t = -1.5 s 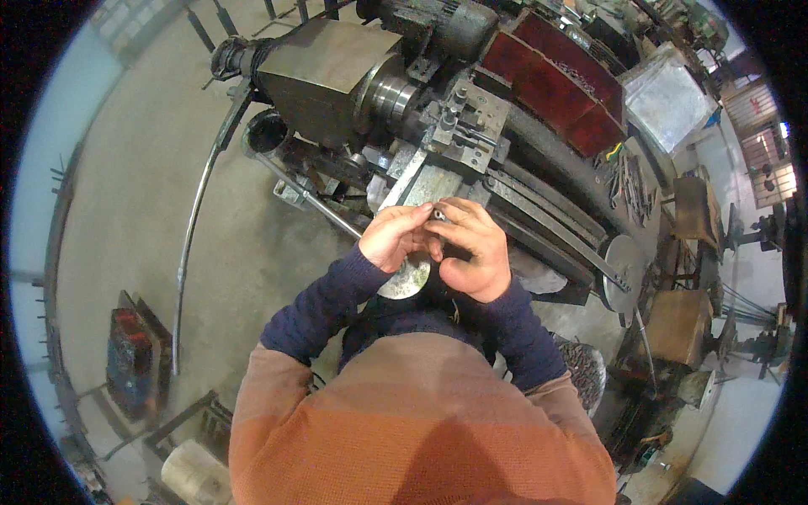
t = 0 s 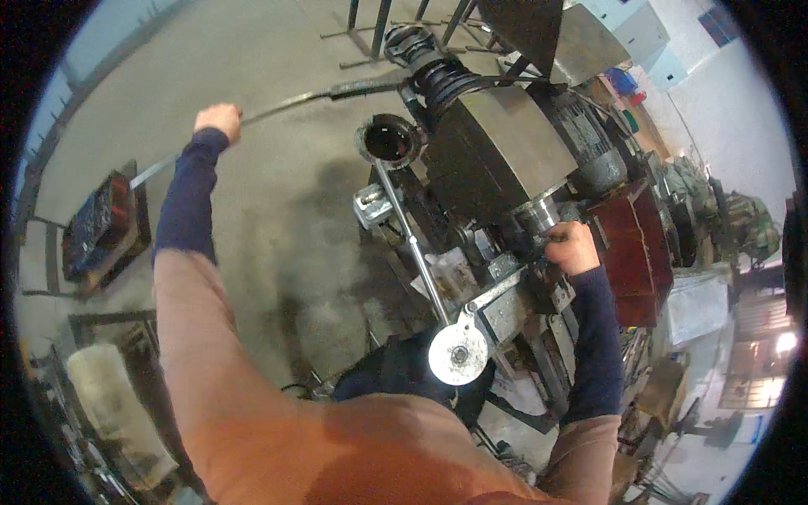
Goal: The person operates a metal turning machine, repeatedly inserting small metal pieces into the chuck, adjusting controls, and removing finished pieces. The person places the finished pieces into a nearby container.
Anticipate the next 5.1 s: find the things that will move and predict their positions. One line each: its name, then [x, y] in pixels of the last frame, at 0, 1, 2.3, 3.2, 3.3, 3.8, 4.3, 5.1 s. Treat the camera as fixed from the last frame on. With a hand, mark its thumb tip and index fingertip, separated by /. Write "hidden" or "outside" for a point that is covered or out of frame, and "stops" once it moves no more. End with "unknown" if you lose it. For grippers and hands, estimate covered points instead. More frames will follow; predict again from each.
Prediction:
small hollow metal piece: [545, 239] hidden hidden hidden hidden hidden hidden [545, 355]
long steel chuck lever: [268, 112] [340, 109] [340, 109] [340, 109] [340, 109] [340, 109] [316, 137] [376, 176]
steel feed lever with pale disc: [418, 256] [418, 256] [426, 270] [448, 272] stops
steel feed lever with large grey disc: hidden [597, 456] [553, 481] [561, 494] stops
left hand: [236, 128]/[237, 124] [346, 182]/[348, 173] [383, 167]/[377, 167] [362, 187]/[352, 180] [361, 190]/[351, 184] [357, 177]/[349, 167] [263, 153]/[243, 158] [543, 346]/[528, 352]
right hand: [552, 250]/[550, 236] [583, 452]/[594, 444] [539, 488]/[540, 494] [530, 466]/[539, 463] [539, 463]/[547, 460] [601, 337]/[616, 318] [537, 240]/[540, 228] [537, 379]/[545, 374]

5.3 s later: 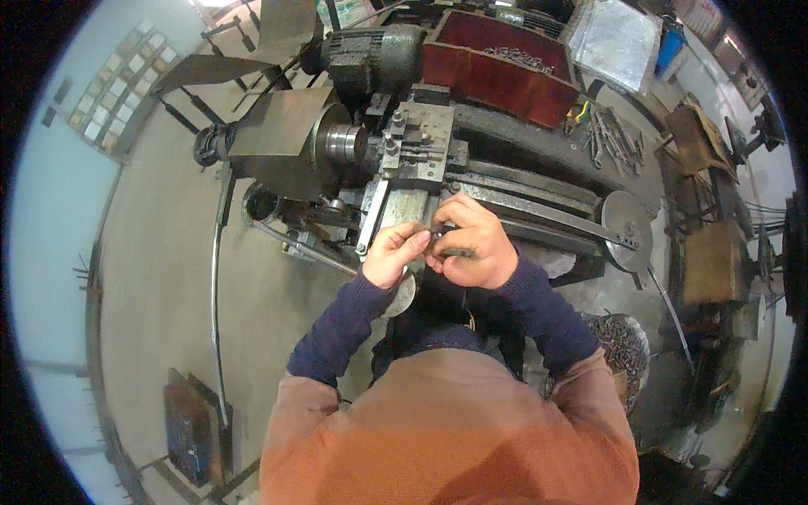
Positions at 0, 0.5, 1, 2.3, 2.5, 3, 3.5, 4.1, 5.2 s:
small hollow metal piece: [436, 234] [442, 235] [480, 162] hidden hidden hidden hidden hidden hidden
small hollow metal piece: hidden hidden hidden hidden [597, 391] [531, 262] [465, 250] [457, 251] [446, 244]
left hand: [425, 233]/[434, 243] [429, 232]/[448, 241] [407, 223]/[426, 230] [312, 215]/[313, 205] [315, 216]/[316, 205] [429, 234]/[437, 235] [453, 240]/[472, 259] [446, 241]/[466, 267] [441, 240]/[446, 255]
right hand: [447, 257]/[445, 251] [461, 264]/[440, 248] [500, 195]/[480, 171] [593, 394]/[598, 393] [593, 397]/[598, 392] [540, 314]/[533, 275] [487, 294]/[468, 258] [481, 289]/[460, 259] [467, 287]/[443, 258]

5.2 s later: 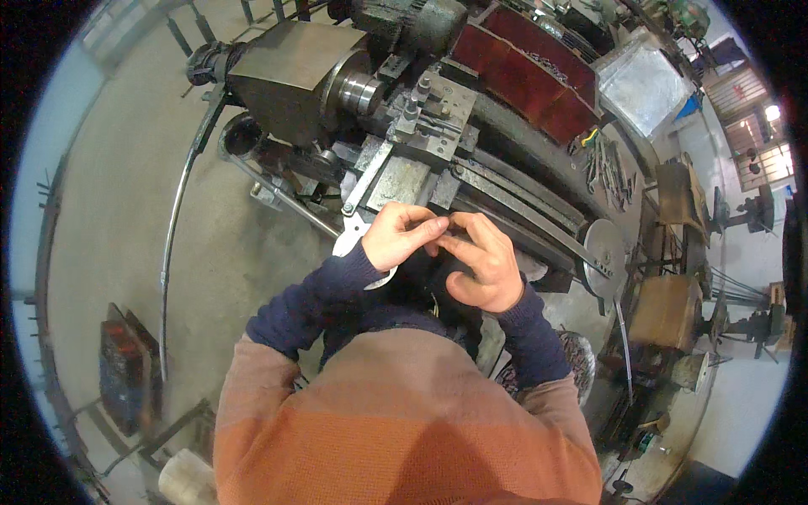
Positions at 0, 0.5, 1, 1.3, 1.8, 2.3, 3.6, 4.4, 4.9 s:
small hollow metal piece: [448, 226] [427, 216] [418, 209] [398, 186] [387, 108] [393, 110] [385, 103] hidden hidden
long steel chuck lever: [181, 187] [181, 187] [181, 187] [181, 187] [182, 188] [164, 188] [145, 186] stops
steel feed lever with large grey disc: [625, 343] [625, 343] [625, 343] [625, 343] [625, 343] [625, 343] [625, 343] [618, 335] [597, 340]
steel sliding tool carriage: [436, 117] [436, 117] [436, 117] [436, 117] [436, 117] [436, 117] [436, 117] [418, 134] [408, 129]
left hand: [445, 221]/[442, 236] [413, 206]/[430, 231] [413, 205]/[410, 222] [371, 185]/[369, 186] [171, 253]/[159, 242] [145, 236]/[141, 230] [226, 193]/[222, 189] [229, 174]/[229, 178] [248, 169]/[245, 166]
right hand: [460, 275]/[445, 240] [444, 262]/[429, 224] [434, 258]/[417, 227] [422, 210]/[406, 190] [398, 119]/[391, 109] [398, 119]/[394, 110] [404, 120]/[396, 102] [612, 344]/[620, 343] [587, 362]/[592, 365]

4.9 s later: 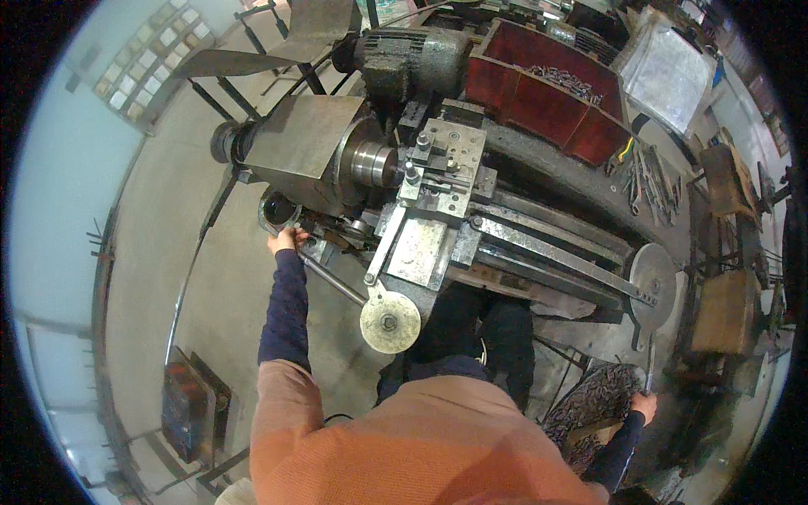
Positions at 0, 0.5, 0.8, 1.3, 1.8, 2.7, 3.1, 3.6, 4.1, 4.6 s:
long steel chuck lever: [191, 266] [191, 266] [191, 266] [191, 266] [191, 266] [191, 266] [191, 266] [205, 254] [228, 253] [242, 213]
steel feed lever with pale disc: [323, 273] [319, 271] [308, 326] stops
steel feed lever with large grey disc: [650, 372] [675, 362] [662, 369] [651, 372] [664, 355] [696, 353] stops
steel sliding tool carriage: [442, 172] [451, 166] [438, 190] stops
left hand: [292, 229]/[289, 226] [269, 235]/[267, 231] [249, 314]/[246, 311] [250, 305]/[247, 300] [247, 310]/[249, 311] [318, 244]/[313, 243] [308, 250]/[302, 241] [195, 289]/[194, 296] [233, 301]/[225, 311] [305, 256]/[306, 237]
right hand: [640, 396]/[647, 397] [674, 365]/[679, 369] [654, 389]/[660, 395] [639, 398]/[646, 406] [660, 363]/[670, 362] [640, 363]/[651, 358] [622, 223]/[624, 195] [389, 167]/[395, 154] [486, 113]/[492, 105] [654, 345]/[664, 327]

